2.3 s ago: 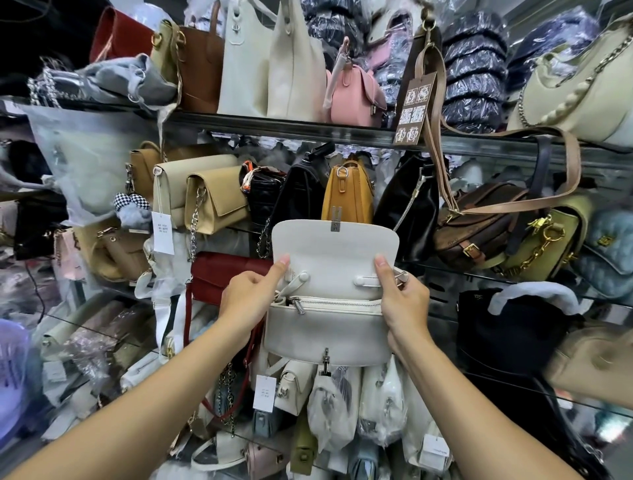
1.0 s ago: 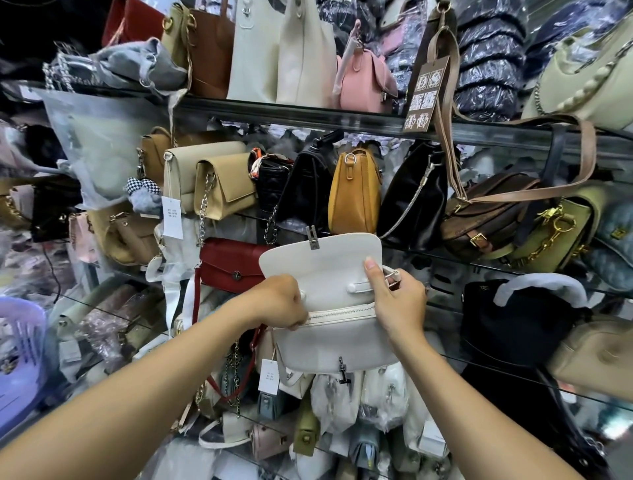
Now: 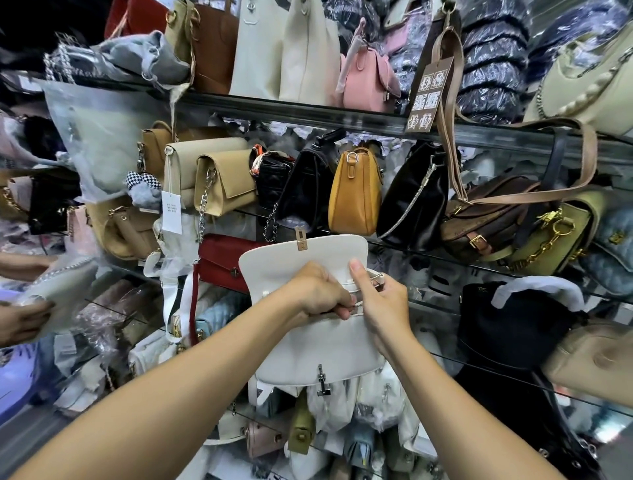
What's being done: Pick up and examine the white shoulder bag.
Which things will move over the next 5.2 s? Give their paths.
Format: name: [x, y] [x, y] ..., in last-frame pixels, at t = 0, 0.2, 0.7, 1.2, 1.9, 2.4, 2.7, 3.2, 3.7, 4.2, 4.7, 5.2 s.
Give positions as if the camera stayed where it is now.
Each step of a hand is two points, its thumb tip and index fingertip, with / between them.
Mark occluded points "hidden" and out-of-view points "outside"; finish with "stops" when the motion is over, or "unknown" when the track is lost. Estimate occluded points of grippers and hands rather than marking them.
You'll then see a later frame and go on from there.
white shoulder bag with silver clasp: [315, 322] [316, 323] [320, 313] [324, 308] [330, 306] [335, 306] [340, 306] [358, 286] [355, 269] [337, 266] [330, 269] [329, 271]
left hand: [352, 305]/[349, 311] [356, 302]/[354, 307] [359, 299]/[352, 303] [349, 298]/[346, 300] [324, 303]/[320, 304] [316, 303]/[308, 305] [307, 303]/[302, 304] [306, 247]/[287, 264] [317, 270]/[315, 261] [303, 250]/[301, 250] [307, 245]/[305, 250] [289, 244]/[296, 251]
right hand: [353, 260]/[354, 287] [350, 260]/[352, 287] [360, 255]/[362, 285] [363, 249]/[369, 281] [365, 253]/[384, 284] [373, 252]/[387, 285] [379, 254]/[387, 284] [404, 245]/[402, 262] [408, 231]/[395, 247] [414, 218]/[375, 237] [370, 252]/[370, 248] [365, 268]/[375, 238]

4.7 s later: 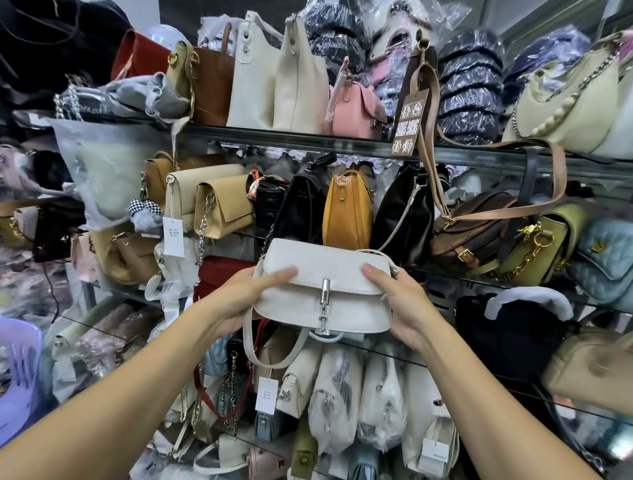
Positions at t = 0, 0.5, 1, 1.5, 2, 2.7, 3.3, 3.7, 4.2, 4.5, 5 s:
white shoulder bag with silver clasp: [324, 286] [323, 288] [319, 293] [322, 320] [332, 321] [341, 279] [341, 272] [349, 268] [342, 273] [338, 275] [346, 306]
left hand: [300, 264]/[300, 269] [284, 264]/[292, 270] [286, 272]/[288, 263] [308, 281]/[313, 266] [293, 249]/[288, 252] [301, 247]/[323, 255] [303, 240]/[323, 257] [310, 246]/[327, 245] [320, 272]/[327, 259] [323, 277]/[325, 268] [304, 232]/[299, 239]
right hand: [361, 269]/[362, 265] [357, 285]/[366, 256] [352, 304]/[364, 273] [331, 292]/[333, 281] [333, 295]/[331, 296] [345, 257]/[345, 253] [333, 268]/[344, 248] [345, 260]/[351, 245] [334, 267]/[350, 247] [332, 269]/[348, 249] [337, 305]/[343, 275]

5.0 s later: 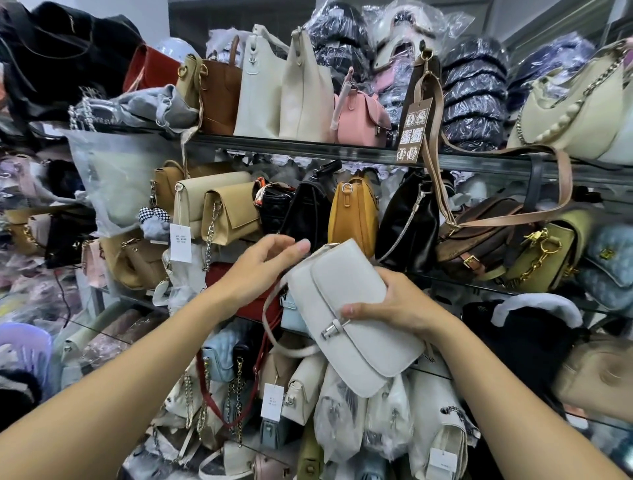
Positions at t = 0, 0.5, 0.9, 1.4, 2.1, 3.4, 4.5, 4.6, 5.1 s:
white shoulder bag with silver clasp: [351, 313] [341, 332] [332, 293] [329, 269] [342, 264] [307, 251] [322, 243] [326, 244] [353, 247]
left hand: [310, 239]/[304, 245] [322, 332]/[320, 305] [310, 294]/[303, 274] [299, 253]/[297, 260] [311, 276]/[312, 263] [281, 281]/[270, 249] [273, 243]/[280, 248] [273, 236]/[282, 247] [257, 200]/[297, 233]
right hand: [342, 312]/[349, 281] [334, 343]/[334, 308] [365, 261]/[371, 284] [393, 253]/[363, 262] [402, 247]/[368, 252] [363, 235]/[359, 212] [387, 209]/[377, 227] [393, 216]/[378, 231] [407, 249]/[397, 250]

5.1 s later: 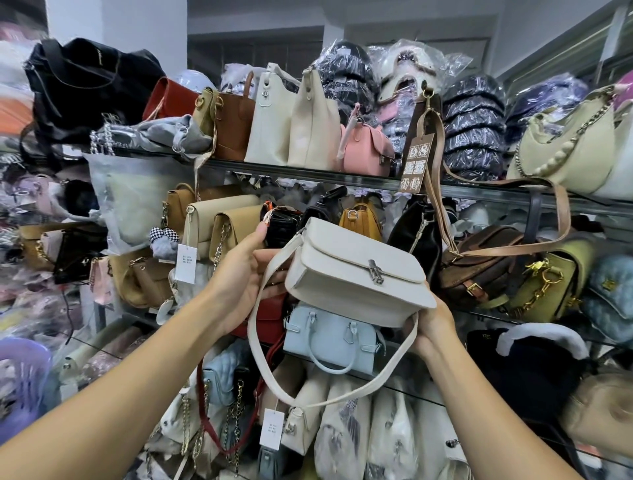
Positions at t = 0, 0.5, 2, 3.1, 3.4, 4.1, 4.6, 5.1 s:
white shoulder bag with silver clasp: [358, 273] [358, 274] [335, 286] [353, 300] [339, 291] [324, 281] [332, 279] [337, 279]
left hand: [268, 227]/[304, 259] [297, 237]/[313, 262] [330, 303]/[344, 245] [328, 281]/[345, 251] [317, 275]/[346, 254] [306, 263]/[332, 260] [314, 262]/[330, 264] [333, 249]/[338, 269]
right hand: [411, 276]/[401, 277] [415, 263]/[402, 267] [347, 276]/[349, 260] [362, 283]/[352, 267] [355, 277]/[353, 264] [345, 262]/[343, 264] [347, 258]/[331, 270] [355, 253]/[328, 270]

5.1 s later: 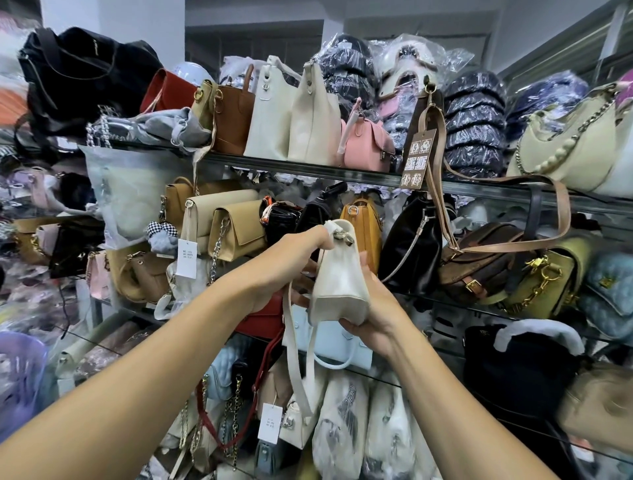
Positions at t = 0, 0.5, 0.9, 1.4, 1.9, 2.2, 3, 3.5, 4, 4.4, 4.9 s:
white shoulder bag with silver clasp: [338, 274] [316, 249] [333, 253] [344, 266] [348, 271] [339, 268] [307, 261] [307, 259] [312, 261] [329, 256] [341, 267]
left hand: [335, 244]/[339, 264] [302, 237]/[297, 231] [286, 239]/[292, 223] [283, 227]/[294, 221] [280, 236]/[303, 229] [262, 229]/[289, 225] [234, 226]/[277, 241] [250, 237]/[282, 261] [255, 242]/[282, 265] [266, 228]/[289, 253] [292, 217]/[309, 244]
right hand: [357, 248]/[329, 265] [363, 239]/[363, 244] [395, 246]/[352, 260] [435, 239]/[368, 243] [442, 252]/[378, 241] [435, 237]/[366, 239] [396, 214]/[341, 224] [376, 208]/[336, 235] [379, 204]/[340, 244] [398, 213]/[368, 237] [374, 279]/[369, 277]

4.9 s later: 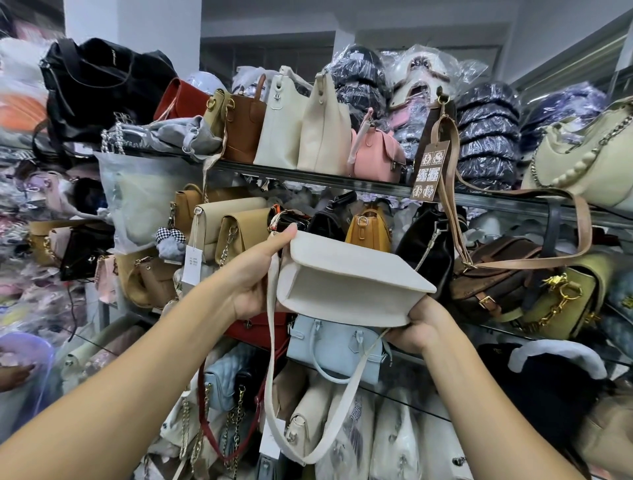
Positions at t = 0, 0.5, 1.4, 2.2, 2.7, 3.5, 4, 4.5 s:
white shoulder bag with silver clasp: [349, 280] [350, 282] [336, 264] [321, 268] [318, 271] [319, 267] [319, 270] [310, 258]
left hand: [301, 228]/[317, 256] [301, 227]/[319, 257] [288, 212]/[326, 217] [267, 212]/[310, 224] [267, 212]/[316, 222] [274, 209]/[330, 240] [327, 244]/[338, 261] [268, 235]/[300, 229]
right hand: [383, 293]/[378, 291] [389, 300]/[384, 290] [365, 238]/[357, 256] [356, 255]/[341, 274] [358, 266]/[340, 276] [354, 244]/[339, 273] [351, 247]/[333, 269] [372, 247]/[381, 239]

